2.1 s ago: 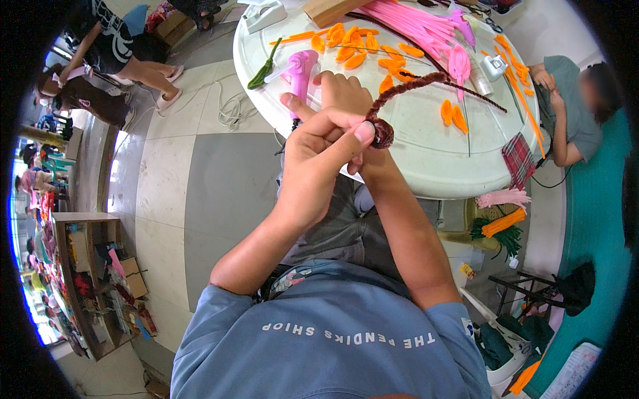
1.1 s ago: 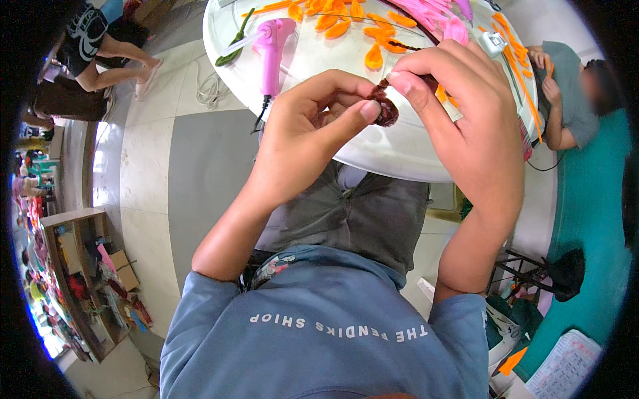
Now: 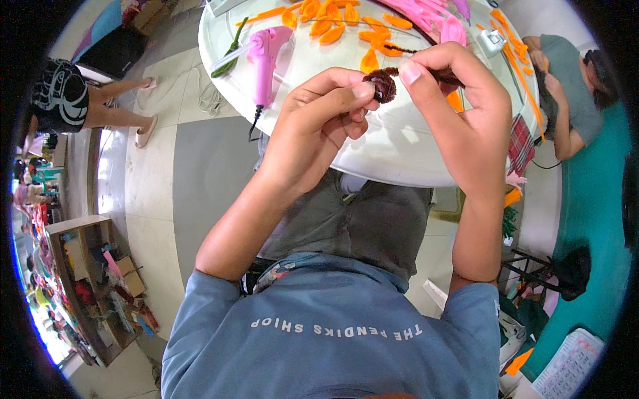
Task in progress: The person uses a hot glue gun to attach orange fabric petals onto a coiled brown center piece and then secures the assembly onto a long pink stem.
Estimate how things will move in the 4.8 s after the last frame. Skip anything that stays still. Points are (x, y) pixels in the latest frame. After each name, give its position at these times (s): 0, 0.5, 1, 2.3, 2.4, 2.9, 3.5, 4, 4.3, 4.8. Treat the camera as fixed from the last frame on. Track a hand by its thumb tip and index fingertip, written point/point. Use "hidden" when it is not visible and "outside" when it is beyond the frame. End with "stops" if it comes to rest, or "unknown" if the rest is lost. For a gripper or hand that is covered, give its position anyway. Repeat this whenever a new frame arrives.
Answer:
coiled brown pipe cleaner: (382, 88) (379, 64) (388, 75) (393, 85) (393, 88) (397, 89) (391, 87) (387, 82) (380, 75) (377, 68)
left hand: (357, 87)/(366, 84) (358, 65)/(366, 65) (375, 80)/(375, 67) (380, 83)/(379, 79) (382, 86)/(380, 82) (382, 89)/(380, 86) (378, 86)/(375, 78) (369, 81)/(370, 71) (359, 75)/(361, 65) (358, 69)/(361, 59)
right hand: (408, 71)/(414, 75) (405, 54)/(407, 61) (408, 62)/(411, 70) (408, 71)/(414, 74) (405, 72)/(412, 76) (407, 71)/(417, 75) (408, 70)/(413, 76) (412, 65)/(411, 80) (406, 64)/(406, 83) (401, 70)/(398, 85)

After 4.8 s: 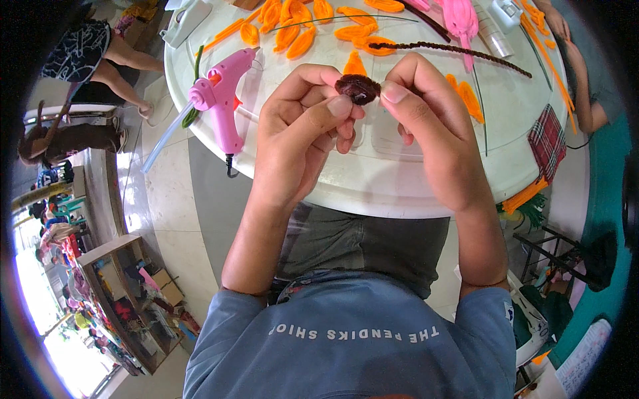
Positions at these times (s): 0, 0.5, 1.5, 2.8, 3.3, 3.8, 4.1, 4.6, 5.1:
coiled brown pipe cleaner: (357, 89) (368, 97) (350, 93) (376, 128) (371, 120) (389, 109) (386, 110) (385, 113) (383, 103)
left hand: (333, 95)/(336, 76) (358, 103)/(354, 88) (329, 95)/(325, 90) (345, 140)/(349, 125) (349, 140)/(331, 115) (366, 126)/(358, 102) (358, 117)/(365, 97) (377, 126)/(368, 106) (376, 114)/(368, 99)
right hand: (389, 89)/(390, 108) (394, 83)/(398, 100) (387, 90)/(383, 106) (412, 103)/(421, 83) (410, 110)/(423, 89) (415, 83)/(421, 76) (406, 78)/(411, 73) (397, 80)/(404, 77) (397, 76)/(404, 73)

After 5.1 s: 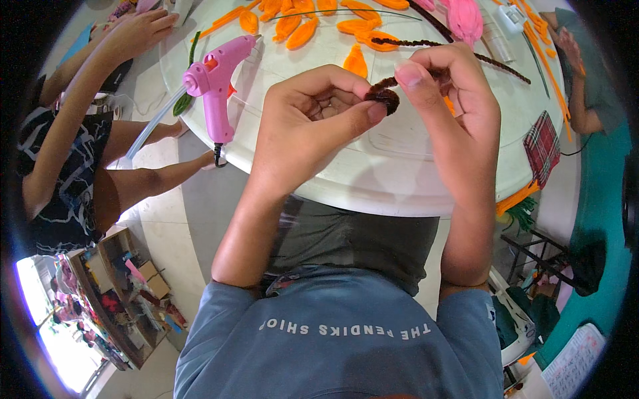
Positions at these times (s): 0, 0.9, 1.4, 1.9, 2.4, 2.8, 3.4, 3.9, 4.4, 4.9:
coiled brown pipe cleaner: (385, 100) (378, 95) (377, 93) (364, 86) (370, 88) (369, 90) (364, 88) (359, 85) (368, 81) (359, 78)
left hand: (377, 110)/(369, 95) (365, 104)/(360, 90) (366, 102)/(361, 93) (351, 95)/(351, 80) (373, 103)/(364, 85) (368, 100)/(367, 88) (353, 92)/(354, 86) (341, 84)/(345, 78) (360, 89)/(356, 78) (355, 84)/(354, 71)
right hand: (402, 73)/(408, 71) (403, 75)/(407, 74) (402, 78)/(401, 70) (390, 79)/(395, 79) (395, 76)/(399, 73) (392, 78)/(398, 75) (387, 78)/(395, 79) (385, 78)/(393, 80) (399, 72)/(407, 71) (395, 70)/(403, 68)

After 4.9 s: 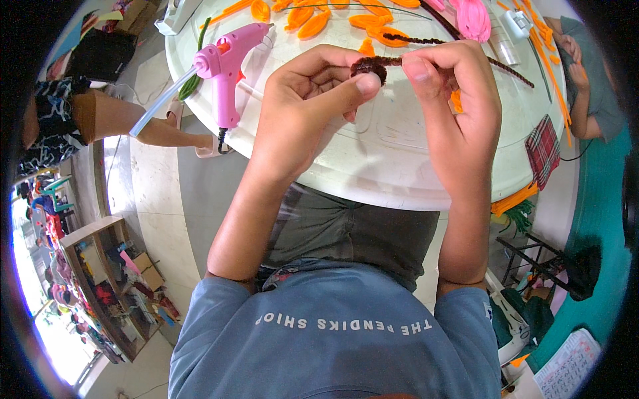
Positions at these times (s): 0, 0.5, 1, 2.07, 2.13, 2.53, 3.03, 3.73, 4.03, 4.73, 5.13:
coiled brown pipe cleaner: (371, 70) (358, 65) (364, 71) (358, 83) (357, 86) (352, 87) (354, 94) (356, 95) (359, 103) (346, 97) (350, 103)
long twisted brown pipe cleaner: (444, 42) (461, 49) (449, 4) (435, 92) (427, 96) (415, 110) (409, 108) (431, 110) (406, 119) (402, 115) (404, 114)
left hand: (368, 75)/(367, 63) (369, 70)/(367, 67) (368, 77)/(378, 61) (373, 90)/(374, 84) (378, 90)/(378, 85) (382, 97)/(388, 82) (386, 105)/(392, 89) (388, 108)/(389, 97) (390, 116)/(390, 107) (374, 109)/(375, 99) (385, 117)/(384, 104)
right hand: (408, 63)/(415, 63) (458, 56)/(454, 38) (452, 16)/(452, 3) (446, 106)/(448, 93) (447, 107)/(454, 97) (434, 114)/(447, 106) (429, 117)/(435, 107) (420, 122)/(426, 112) (424, 126)/(426, 116) (412, 137)/(413, 112) (415, 127)/(427, 116)

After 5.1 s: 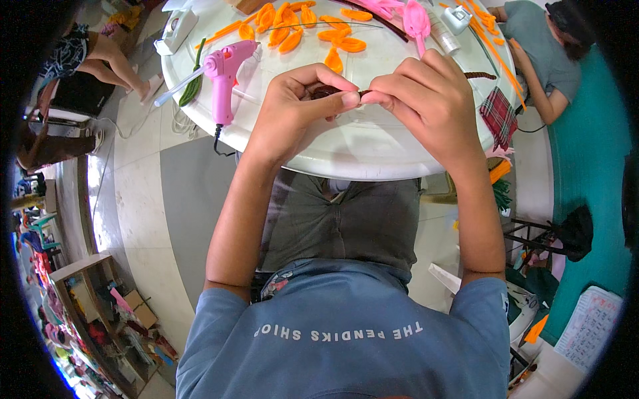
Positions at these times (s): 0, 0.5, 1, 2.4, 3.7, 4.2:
coiled brown pipe cleaner: (323, 92) (332, 96) (356, 93) (339, 146) (329, 172) (322, 196)
long twisted brown pipe cleaner: (365, 93) (369, 96) (366, 92) (399, 111) (503, 85) (502, 91)
left hand: (352, 99)/(350, 91) (360, 107)/(357, 93) (342, 94)/(342, 84) (352, 117)/(347, 112) (337, 137)/(351, 153) (340, 148)/(348, 177)
right hand: (376, 103)/(383, 91) (380, 96)/(384, 91) (369, 100)/(377, 93) (382, 117)/(393, 104) (390, 153)/(380, 133) (387, 166)/(379, 144)

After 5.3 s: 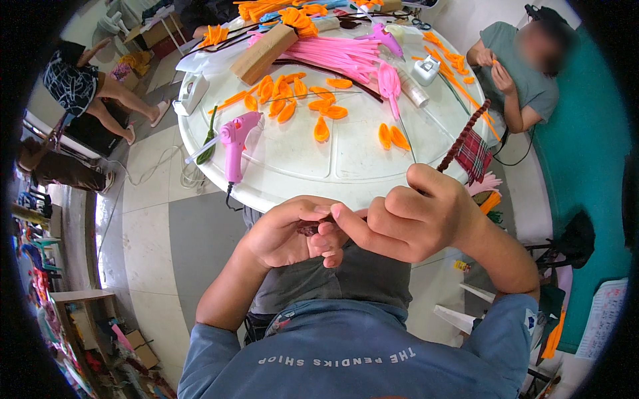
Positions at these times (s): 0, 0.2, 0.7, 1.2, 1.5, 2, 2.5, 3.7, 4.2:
coiled brown pipe cleaner: (310, 228) (309, 228) (321, 224) (317, 202) (318, 188) (322, 216) (324, 194) (319, 213) hidden
long twisted brown pipe cleaner: (449, 158) (449, 161) (456, 161) (354, 201) (356, 184) (351, 195) (345, 180) (351, 187) (347, 195)
left hand: (320, 202)/(325, 229) (323, 201)/(325, 228) (332, 198)/(334, 224) (344, 199)/(342, 206) (343, 191)/(341, 194) (337, 193)/(341, 210) (332, 178)/(338, 185) (336, 184)/(344, 197) (336, 200)/(335, 195)
right hand: (363, 221)/(347, 215) (358, 225)/(346, 219) (368, 210)/(358, 212) (370, 206)/(370, 196) (365, 191)/(363, 178) (376, 192)/(362, 188) (366, 179)/(357, 173) (373, 184)/(360, 179) (360, 194)/(364, 191)

